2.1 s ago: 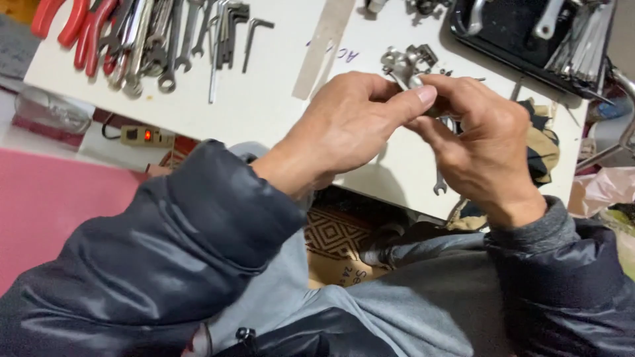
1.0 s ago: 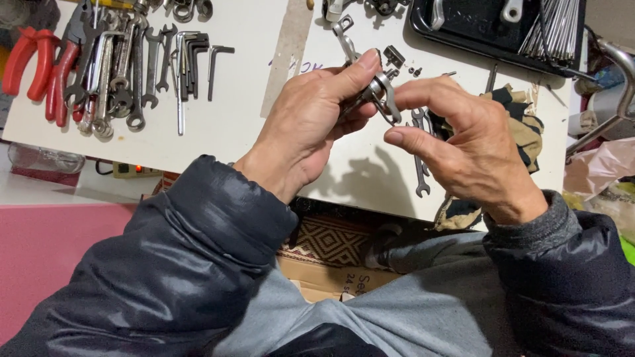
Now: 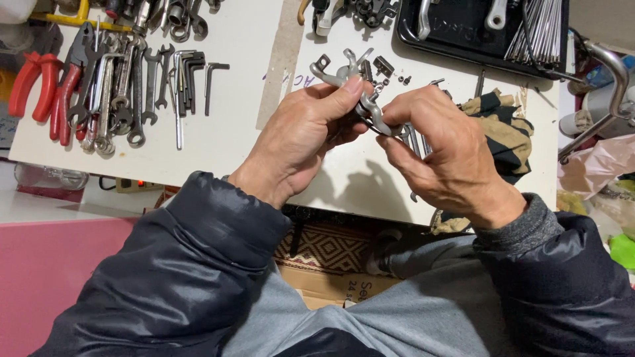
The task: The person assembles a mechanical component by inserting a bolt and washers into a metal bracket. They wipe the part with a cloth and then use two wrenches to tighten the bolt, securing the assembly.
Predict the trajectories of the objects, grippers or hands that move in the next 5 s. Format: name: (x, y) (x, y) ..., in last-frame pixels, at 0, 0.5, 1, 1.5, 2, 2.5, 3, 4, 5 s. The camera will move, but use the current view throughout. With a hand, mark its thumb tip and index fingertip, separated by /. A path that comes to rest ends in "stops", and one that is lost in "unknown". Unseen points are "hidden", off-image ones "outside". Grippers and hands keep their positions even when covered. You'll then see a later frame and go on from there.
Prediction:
silver metal brake caliper bracket: (361, 99) (359, 93) (354, 94) (357, 95) (357, 96) (359, 98) (358, 99) (355, 101) (406, 124)
left hand: (361, 80)/(372, 94) (353, 75)/(370, 89) (344, 72)/(358, 82) (350, 72)/(364, 82) (351, 71)/(367, 84) (353, 73)/(371, 88) (352, 73)/(370, 88) (352, 75)/(370, 90) (382, 140)/(380, 139)
right hand: (387, 134)/(388, 126) (377, 141)/(390, 120) (394, 144)/(392, 110) (388, 147)/(397, 118) (387, 148)/(400, 124) (387, 146)/(401, 132) (389, 144)/(401, 133) (398, 142)/(396, 137) (418, 97)/(433, 114)

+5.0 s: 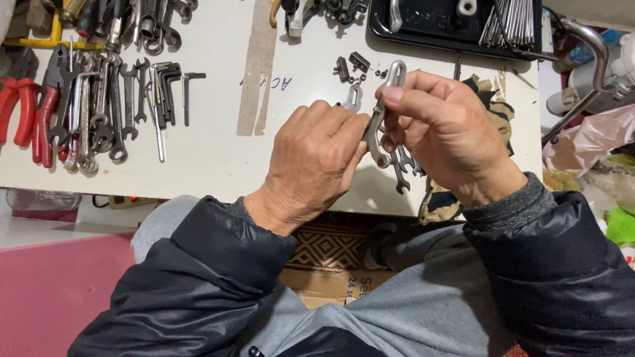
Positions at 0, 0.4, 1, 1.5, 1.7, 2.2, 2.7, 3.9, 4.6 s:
silver metal brake caliper bracket: (376, 121) (372, 128) (346, 120) (343, 123) (342, 124) (345, 122) (341, 121) (250, 56) (249, 49)
left hand: (356, 139)/(354, 138) (378, 142)/(385, 149) (344, 99)/(355, 121) (342, 92)/(355, 132) (341, 90)/(363, 132) (367, 139)/(378, 102) (360, 138)/(368, 97) (266, 60)/(270, 55) (264, 46)/(272, 54)
right hand: (384, 94)/(401, 109) (392, 96)/(381, 87) (383, 192)/(388, 55) (362, 185)/(397, 98) (365, 188)/(405, 110) (374, 193)/(403, 112) (367, 190)/(385, 97) (360, 113)/(363, 107) (359, 100)/(360, 93)

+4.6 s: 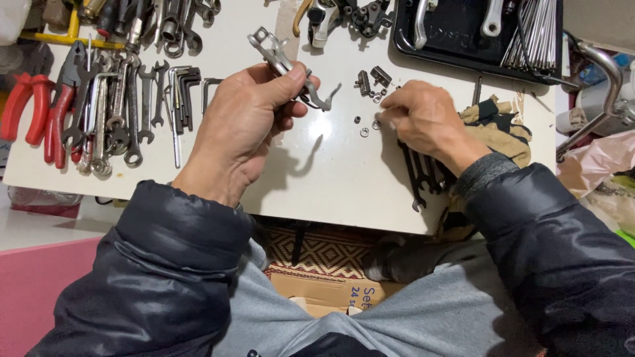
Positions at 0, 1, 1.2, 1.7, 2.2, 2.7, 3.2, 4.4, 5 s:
silver metal brake caliper bracket: (288, 69) (312, 71) (318, 73) (321, 74) (322, 74) (326, 73) stops
left hand: (304, 68)/(310, 75) (327, 72)/(329, 76) (332, 75)/(333, 76) (332, 77)/(336, 77) (334, 78)/(337, 78) (338, 75)/(340, 77) (340, 77)/(342, 80) stops
right hand: (382, 117)/(382, 110) (429, 85)/(425, 87) (424, 87)/(420, 85) (402, 97)/(401, 90) (395, 98)/(395, 96) (393, 111)/(400, 102) (380, 129)/(375, 120) (409, 116)/(416, 107) (406, 121)/(408, 110)

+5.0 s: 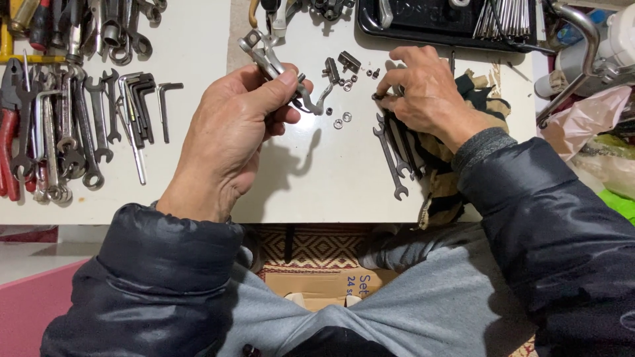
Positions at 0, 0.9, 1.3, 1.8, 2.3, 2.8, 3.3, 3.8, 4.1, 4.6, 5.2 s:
silver metal brake caliper bracket: (278, 72) (291, 79) (288, 79) (296, 83) (306, 86) (306, 89) (309, 90) (295, 89) (298, 89) stops
small metal washer: (380, 90) (380, 92) (381, 92) (343, 79) (326, 97) (324, 102) (330, 103) (319, 102) (322, 101) stops
small dark nut: (375, 97) (375, 97) (375, 97) (375, 97) (375, 97) (375, 97) (375, 97) (375, 97) (371, 97) (362, 97) (345, 97)
left hand: (294, 75)/(299, 75) (298, 96)/(304, 82) (300, 87)/(303, 80) (310, 95)/(313, 92) (316, 107)/(324, 94) (319, 109)/(323, 103) (332, 102)/(331, 97) (317, 99)/(312, 91) (317, 98)/(317, 90) (316, 99)/(317, 95) (320, 101)/(319, 103)
right hand: (380, 107)/(380, 95) (383, 100)/(383, 100) (383, 97)/(389, 97) (351, 79)/(357, 75) (336, 98)/(338, 96) (327, 107)/(332, 102) (331, 125)/(329, 99) (377, 97)/(378, 92) (369, 97)/(372, 91) (369, 97)/(377, 97) (348, 105)/(344, 83)

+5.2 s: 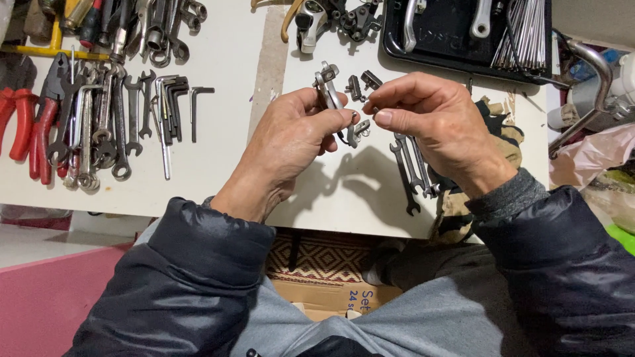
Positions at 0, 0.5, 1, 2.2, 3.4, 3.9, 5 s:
silver metal brake caliper bracket: (336, 103) (339, 107) (341, 108) (345, 111) (351, 108) (354, 106) (356, 105)
small dark nut: (375, 112) (358, 121) (357, 122) (361, 126) (369, 128) stops
left hand: (353, 114)/(351, 115) (351, 117)/(354, 121) (352, 121)/(352, 123) (354, 125)/(360, 120) (362, 125)/(367, 112) (364, 125)/(358, 126) (365, 131)/(363, 124)
right hand: (377, 120)/(374, 99) (363, 126)/(361, 107) (361, 125)/(357, 109) (364, 132)/(359, 117) (370, 131)/(368, 118) (375, 134)/(369, 120) (375, 127)/(373, 132)

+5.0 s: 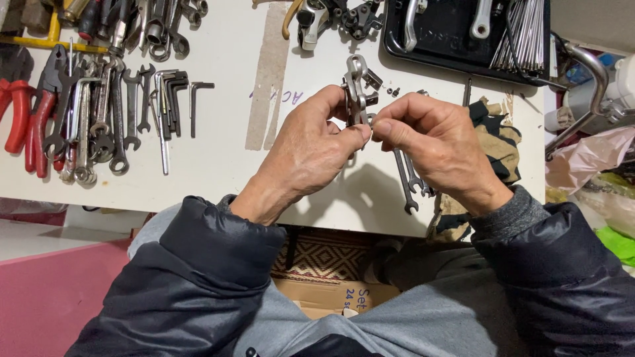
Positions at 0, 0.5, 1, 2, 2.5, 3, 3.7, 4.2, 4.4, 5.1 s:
silver metal brake caliper bracket: (357, 101) (357, 103) (360, 104) (360, 102) (361, 105) (364, 108) (363, 107) (365, 109) (367, 113) (352, 108)
small dark nut: (372, 121) (375, 123) (377, 124) (377, 122) (377, 126) (376, 128) (380, 128) (381, 129) (381, 130) (360, 104)
left hand: (366, 127)/(364, 121) (367, 124)/(366, 118) (371, 125)/(369, 119) (368, 122)/(370, 115) (368, 127)/(371, 117) (369, 131)/(370, 124) (372, 128)/(372, 119) (373, 130)/(373, 121) (375, 129)/(375, 124) (348, 107)/(328, 113)
right hand: (376, 123)/(373, 129) (385, 121)/(379, 110) (398, 104)/(378, 126) (386, 121)/(378, 114) (384, 124)/(378, 123) (383, 125)/(377, 126) (392, 113)/(377, 113) (391, 120)/(382, 120) (384, 131)/(381, 125) (422, 103)/(411, 101)

